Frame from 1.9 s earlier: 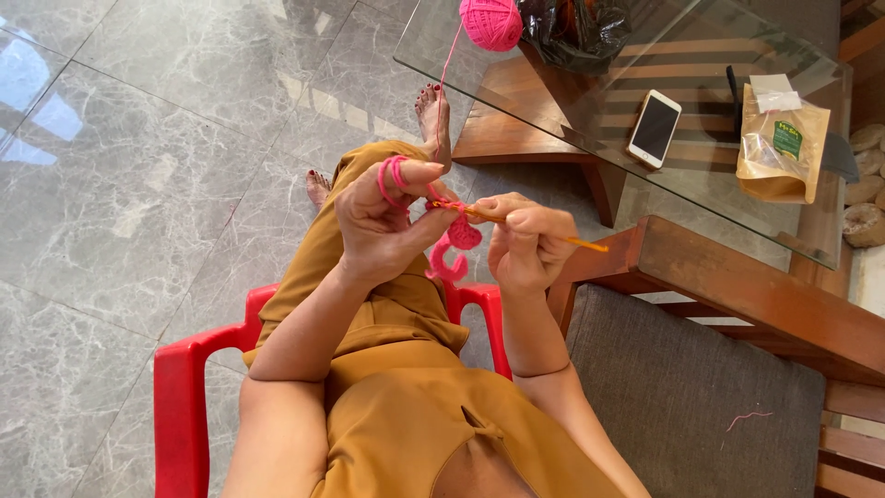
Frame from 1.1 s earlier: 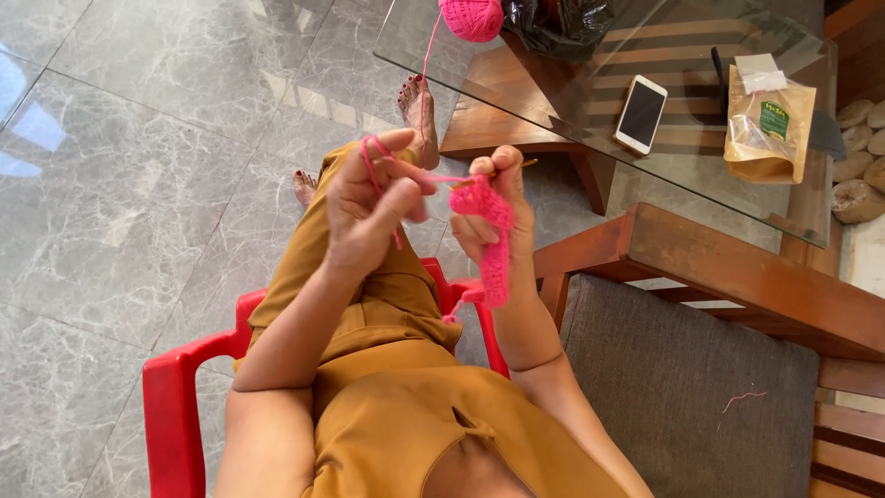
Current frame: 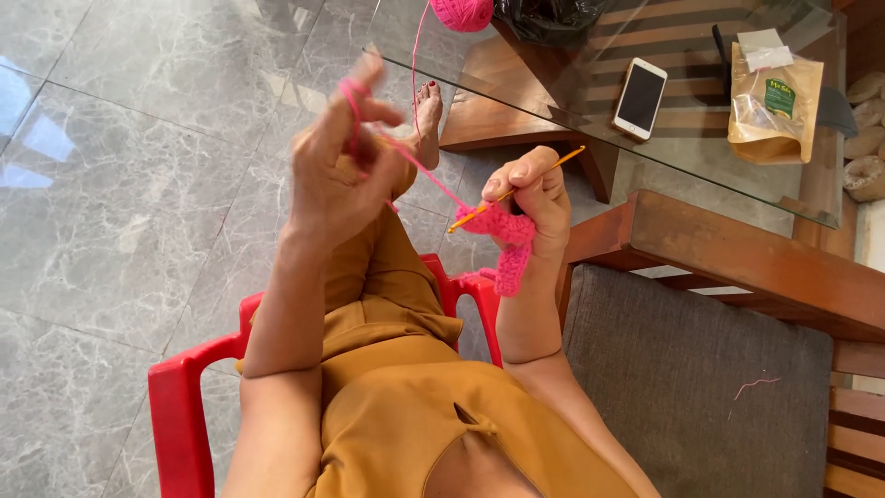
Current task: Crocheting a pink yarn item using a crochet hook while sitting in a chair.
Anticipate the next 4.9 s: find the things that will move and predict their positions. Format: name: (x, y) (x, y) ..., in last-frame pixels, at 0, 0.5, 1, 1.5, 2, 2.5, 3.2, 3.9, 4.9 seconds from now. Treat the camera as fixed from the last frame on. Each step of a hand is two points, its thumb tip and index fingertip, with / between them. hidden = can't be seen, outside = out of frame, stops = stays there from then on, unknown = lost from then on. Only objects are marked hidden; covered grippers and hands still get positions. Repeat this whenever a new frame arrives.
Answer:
orange crochet hook: (516, 188) (490, 181) (486, 195) (488, 201) (508, 218) (501, 239) (525, 218) (516, 238) (500, 167)
pink crocheted piece: (507, 238) (486, 233) (450, 204) (454, 230) (444, 217) (431, 221) (455, 226) (429, 225) (456, 205)
left hand: (406, 145)/(358, 92) (458, 217)/(425, 118) (455, 185)/(403, 129) (438, 200)/(403, 95) (430, 193)/(387, 106) (422, 194)/(384, 107) (435, 188)/(399, 124) (419, 188)/(396, 123) (456, 203)/(414, 125)
right hand: (523, 176)/(518, 180) (497, 172)/(488, 178) (475, 195)/(468, 195) (492, 206)/(489, 200) (506, 229)/(504, 212) (495, 251)/(493, 230) (535, 230)/(532, 217) (519, 248)/(511, 232) (523, 166)/(509, 161)

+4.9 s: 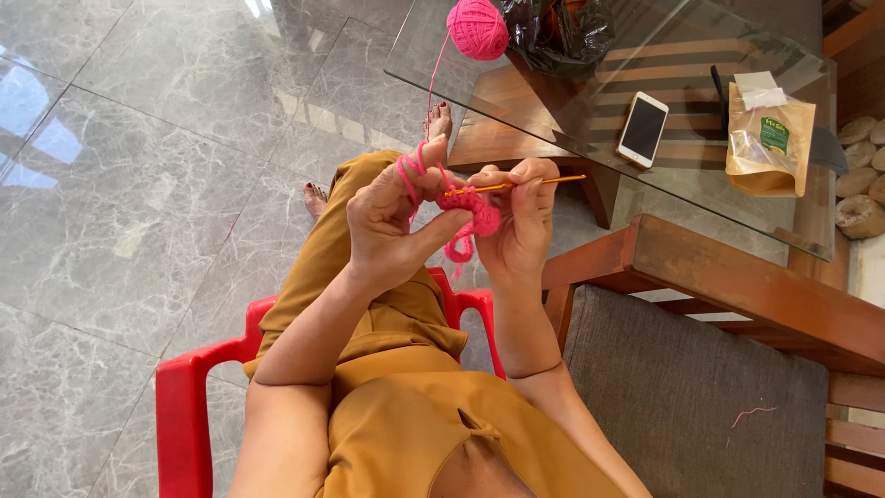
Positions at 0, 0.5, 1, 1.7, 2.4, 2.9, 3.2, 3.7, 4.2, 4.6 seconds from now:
orange crochet hook: (514, 185) (514, 191) (518, 199) (531, 235) (526, 228) (534, 235) (517, 187) (507, 168) (556, 174) (569, 189)
pink crocheted piece: (473, 219) (476, 222) (465, 225) (452, 239) (419, 257) (420, 262) (441, 210) (478, 208) (532, 211) (542, 226)
left hand: (474, 215)/(441, 141) (468, 209)/(426, 124) (468, 214)/(436, 130) (452, 232)/(442, 139) (425, 253)/(461, 187) (422, 251)/(464, 196) (449, 210)/(455, 169) (473, 200)/(444, 164) (375, 196)/(374, 184) (370, 176)/(343, 111)
right hand: (537, 185)/(524, 180) (534, 192)/(523, 185) (537, 202)/(524, 198) (529, 247)/(511, 242) (535, 234)/(514, 234) (537, 239)/(517, 239) (531, 181)/(514, 183) (531, 163)/(519, 159) (573, 164)/(563, 163) (576, 183)/(570, 184)

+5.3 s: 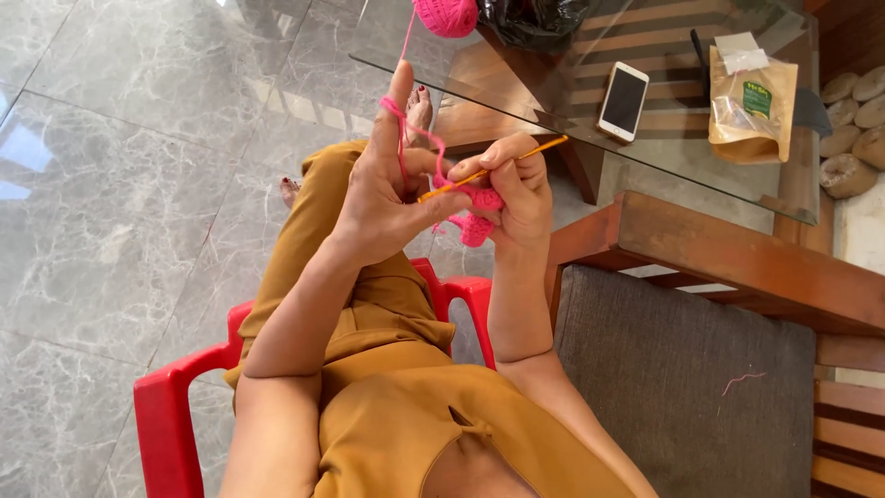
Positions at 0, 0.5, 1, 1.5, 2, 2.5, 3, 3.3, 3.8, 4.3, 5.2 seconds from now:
orange crochet hook: (492, 169) (483, 188) (489, 191) (488, 192) (468, 182) (515, 168) (484, 190) (482, 193) (490, 197) (482, 205) (537, 188)
pink crocheted piece: (477, 210) (459, 204) (466, 211) (462, 212) (441, 220) (495, 217) (461, 226) (470, 231) (470, 229) (461, 204) (462, 232)
left hand: (469, 198)/(402, 70) (462, 186)/(419, 123) (461, 192)/(455, 180) (461, 200)/(451, 180) (461, 199)/(446, 174) (384, 180)/(370, 156) (412, 201)/(389, 127) (333, 181)/(336, 205) (464, 212)/(407, 111) (458, 202)/(384, 106) (448, 209)/(402, 115)
right hand: (507, 162)/(490, 163) (477, 194)/(473, 189) (488, 197)/(482, 188) (488, 197)/(482, 191) (474, 183)/(468, 178) (537, 161)/(522, 158) (465, 188)/(458, 183) (483, 187)/(472, 185) (487, 196)/(479, 189) (485, 206)/(478, 202) (550, 185)/(529, 184)

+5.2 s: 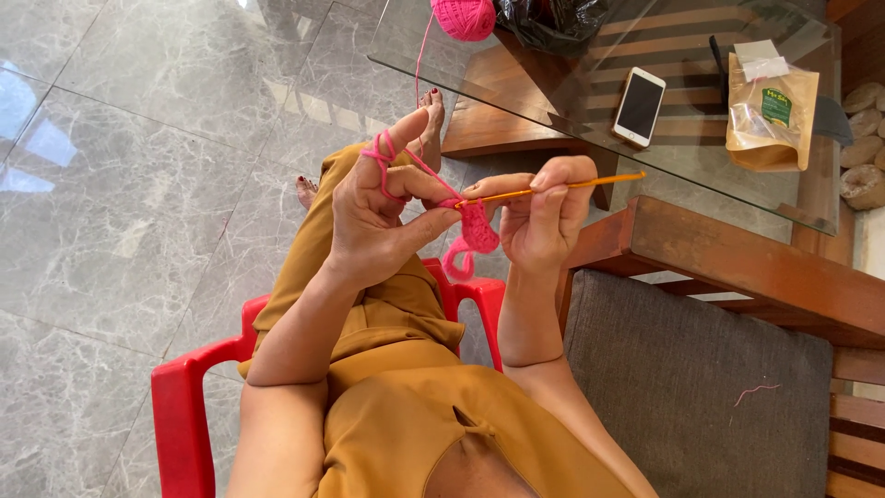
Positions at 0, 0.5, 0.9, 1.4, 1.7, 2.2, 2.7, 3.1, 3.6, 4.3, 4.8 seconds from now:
orange crochet hook: (549, 190) (502, 241) (483, 230) (530, 219) (531, 193) (506, 178) (562, 186) (564, 177) (542, 181) (513, 180) (489, 199)
pink crocheted piece: (473, 231) (453, 206) (458, 210) (457, 223) (455, 223) (479, 215) (541, 234) (540, 221) (523, 226) (493, 220) (463, 200)
left hand: (460, 209)/(418, 114) (451, 177)/(402, 139) (465, 196)/(410, 120) (451, 199)/(411, 108) (451, 205)/(428, 129) (456, 208)/(440, 155) (321, 239)/(341, 249) (394, 214)/(371, 66) (363, 173)/(364, 154) (470, 211)/(447, 115) (471, 183)/(430, 115)
right hand: (562, 187)/(541, 186) (484, 240)/(483, 224) (471, 220)/(480, 228) (529, 223)/(521, 210) (553, 196)/(538, 189) (528, 179)/(517, 171) (586, 174)/(574, 175) (571, 173)/(564, 173) (560, 170)/(544, 175) (522, 172)/(508, 173) (477, 203)/(470, 197)

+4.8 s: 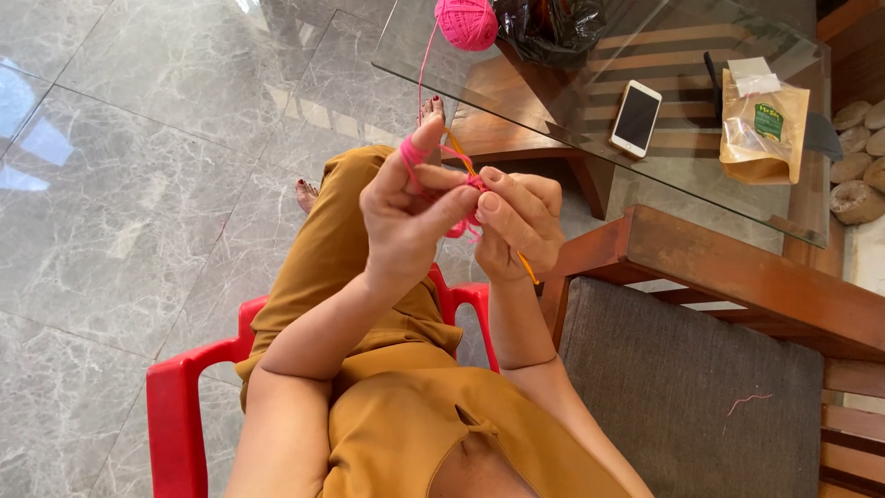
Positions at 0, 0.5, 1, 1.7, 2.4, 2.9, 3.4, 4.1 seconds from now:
orange crochet hook: (492, 208) (522, 217) (513, 246) (503, 262) (538, 226) (532, 250) (495, 194) (492, 199)
pink crocheted piece: (467, 208) (468, 218) (458, 225) (447, 224) (457, 227) (457, 239) (466, 235) (481, 237)
left hand: (475, 191)/(437, 125) (455, 199)/(433, 127) (439, 194)/(420, 124) (433, 199)/(433, 140) (447, 207)/(432, 166) (447, 213)/(436, 173) (468, 212)/(433, 193) (474, 208)/(358, 80)
right hand: (481, 211)/(474, 205) (527, 227)/(516, 211) (509, 250)/(504, 235) (490, 268)/(489, 253) (544, 231)/(539, 222) (529, 260)/(526, 247) (516, 193)/(499, 191) (508, 193)/(497, 190)

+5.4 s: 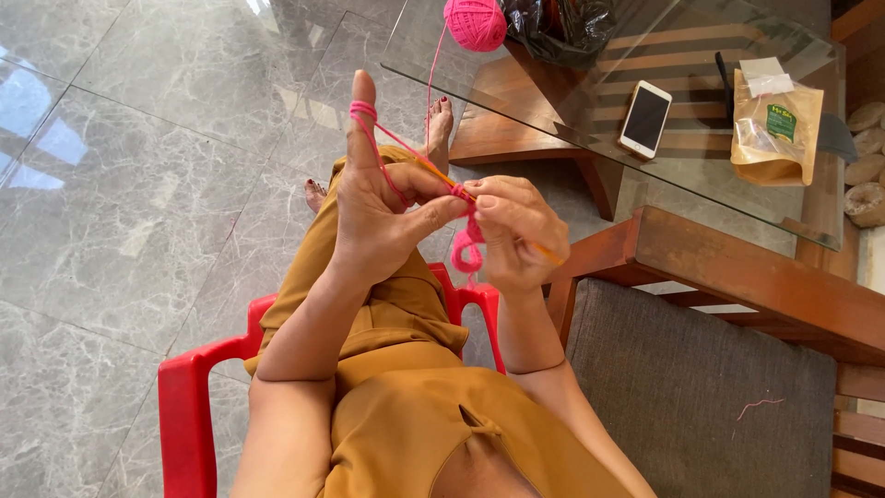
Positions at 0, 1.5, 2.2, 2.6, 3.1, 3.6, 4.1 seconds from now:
orange crochet hook: (484, 206) (524, 243) (516, 260) (545, 232) (549, 245) (549, 255) (488, 175)
pink crocheted piece: (470, 231) (464, 223) (454, 227) (444, 236) (461, 242) (425, 262) (464, 204)
left hand: (459, 216)/(386, 101) (443, 192)/(370, 81) (439, 202)/(422, 114) (438, 212)/(434, 127) (465, 237)/(446, 126) (436, 248)/(469, 160) (496, 206)/(426, 110)
right hand: (479, 216)/(477, 208) (515, 241)/(512, 239) (504, 266)/(499, 259) (551, 238)/(545, 234) (546, 255)/(543, 250) (549, 263)/(540, 261) (508, 173)/(500, 169)

